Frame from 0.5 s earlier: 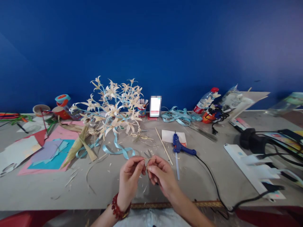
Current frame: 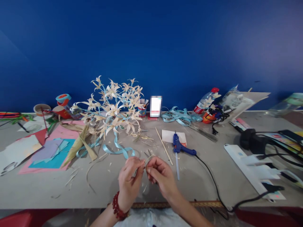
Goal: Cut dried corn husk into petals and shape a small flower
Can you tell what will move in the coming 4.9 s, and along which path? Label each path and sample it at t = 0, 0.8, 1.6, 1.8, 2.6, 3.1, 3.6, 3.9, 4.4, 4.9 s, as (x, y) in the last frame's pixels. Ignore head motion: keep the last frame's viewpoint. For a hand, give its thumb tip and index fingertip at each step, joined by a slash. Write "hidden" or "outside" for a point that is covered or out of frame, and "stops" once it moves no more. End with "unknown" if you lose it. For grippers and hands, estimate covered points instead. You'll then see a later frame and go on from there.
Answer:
small dried corn husk strip: (147, 162) (149, 164) (148, 162) (148, 161) (148, 161) (146, 162) (149, 163) (150, 168) (153, 174) (152, 167)
left hand: (142, 166)/(147, 165) (143, 166)/(145, 165) (144, 162)/(144, 166) (144, 162)/(144, 165) (144, 163)/(143, 161) (144, 164)/(145, 165) (148, 166)/(150, 170) (151, 169)/(151, 175) (153, 172)/(151, 177) (151, 172)/(154, 174)
right hand: (147, 167)/(149, 170) (147, 167)/(151, 171) (146, 170)/(148, 174) (146, 170)/(148, 173) (147, 167)/(148, 173) (146, 167)/(146, 172) (153, 163)/(150, 162) (152, 170)/(151, 167) (154, 172)/(153, 170) (154, 166)/(153, 167)

